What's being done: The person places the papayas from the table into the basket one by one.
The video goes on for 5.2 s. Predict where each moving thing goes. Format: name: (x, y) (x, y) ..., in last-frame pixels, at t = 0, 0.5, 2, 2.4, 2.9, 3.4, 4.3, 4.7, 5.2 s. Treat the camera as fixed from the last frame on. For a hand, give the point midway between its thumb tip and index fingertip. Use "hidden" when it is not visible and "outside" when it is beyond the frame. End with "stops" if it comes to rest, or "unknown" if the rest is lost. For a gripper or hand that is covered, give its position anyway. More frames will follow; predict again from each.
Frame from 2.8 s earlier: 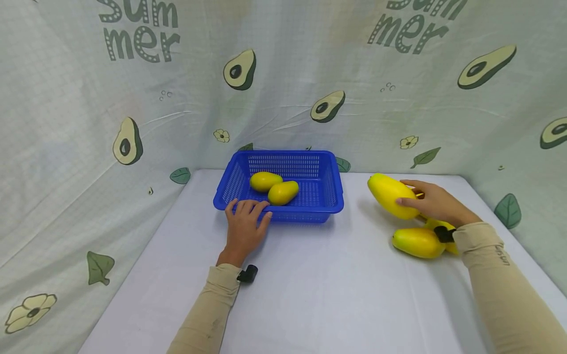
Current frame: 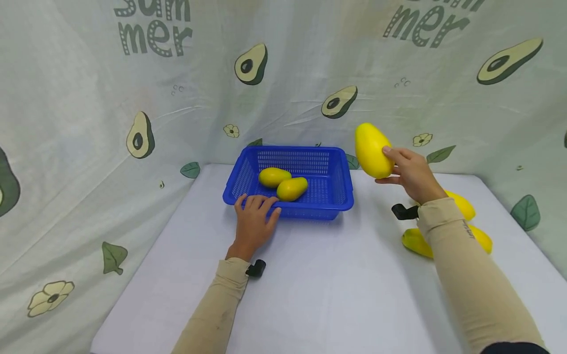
large yellow papaya: (374, 150) (360, 146) (333, 149) (297, 188) stops
right hand: (386, 149) (373, 143) (343, 144) (346, 143) (360, 149) (375, 155) (398, 172) (414, 177) (432, 185)

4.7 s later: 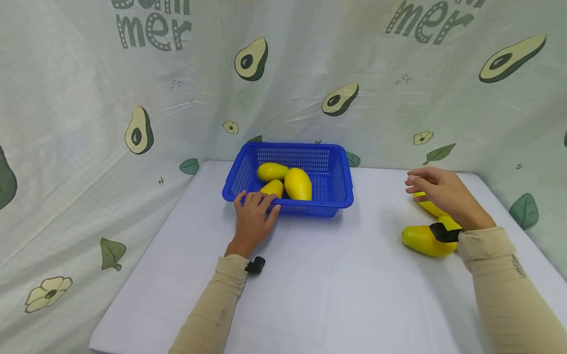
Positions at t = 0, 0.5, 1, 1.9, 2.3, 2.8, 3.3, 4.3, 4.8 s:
yellow papaya with green tip: (428, 241) (428, 241) (428, 241) (428, 241) (428, 241) (422, 244) (421, 244) (420, 243) (411, 236)
right hand: (415, 176) (432, 183) (441, 198) (446, 215) (430, 225) (416, 236) (416, 237) (415, 234) (413, 226)

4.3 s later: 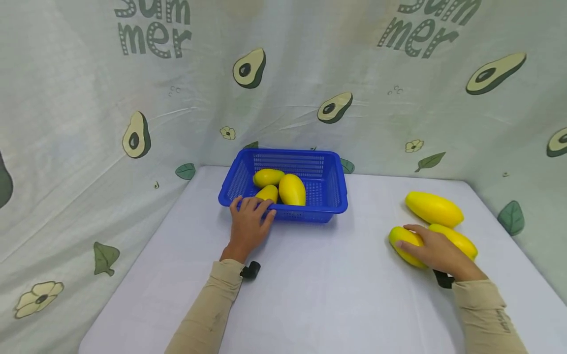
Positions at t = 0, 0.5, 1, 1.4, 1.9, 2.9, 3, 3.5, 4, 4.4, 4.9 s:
yellow papaya with green tip: (410, 246) (403, 239) (405, 233) (402, 233) (400, 218) (396, 186) (395, 183) (387, 176) (374, 168) (368, 165) (356, 160)
right hand: (407, 238) (404, 230) (410, 223) (408, 223) (408, 207) (401, 174) (402, 172) (391, 165) (377, 157) (369, 154) (357, 149)

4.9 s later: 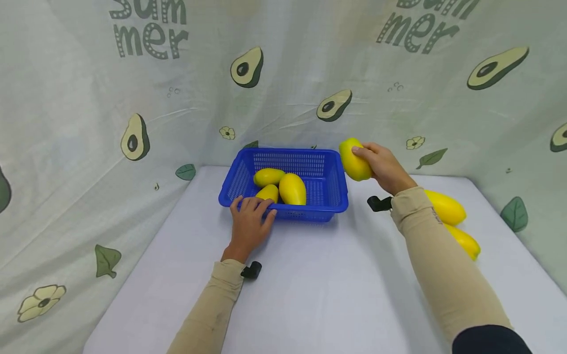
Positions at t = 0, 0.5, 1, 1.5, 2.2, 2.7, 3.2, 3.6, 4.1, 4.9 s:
yellow papaya with green tip: (356, 159) (348, 154) (336, 149) (325, 149) (299, 178) stops
right hand: (357, 147) (350, 142) (336, 137) (324, 139) (318, 141) (336, 149) (365, 149) (378, 167) (395, 184) (428, 195)

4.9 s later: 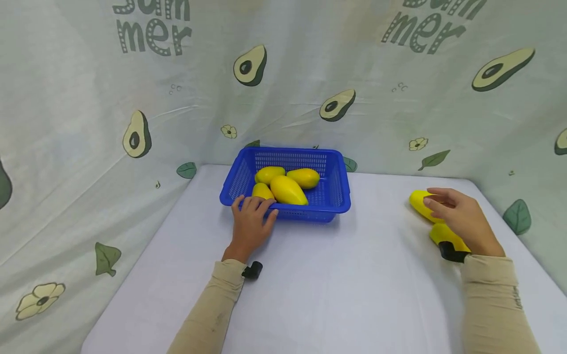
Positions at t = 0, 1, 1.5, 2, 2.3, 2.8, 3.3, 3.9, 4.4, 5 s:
medium yellow papaya: (454, 242) (454, 242) (458, 245) (456, 245) (457, 244) (461, 242) (459, 237) (455, 232) (450, 229) (430, 223)
right hand: (432, 196) (469, 215) (473, 228) (467, 235) (467, 236) (467, 233) (470, 230) (463, 228) (458, 225) (435, 216)

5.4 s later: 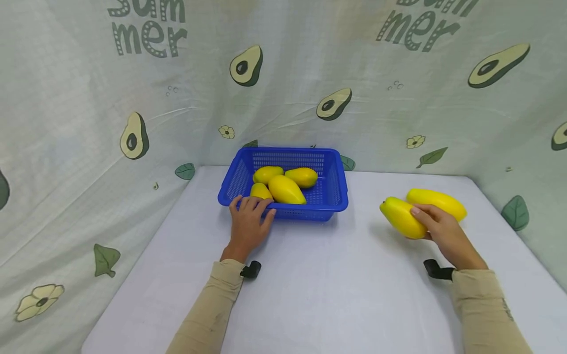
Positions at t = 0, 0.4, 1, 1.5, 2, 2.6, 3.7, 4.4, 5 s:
medium yellow papaya: (404, 217) (395, 213) (386, 200) (380, 190) (377, 177) (371, 168) (343, 161) (332, 161) (319, 170)
right hand: (418, 211) (407, 206) (396, 192) (391, 181) (387, 169) (378, 158) (349, 152) (336, 153) (328, 157)

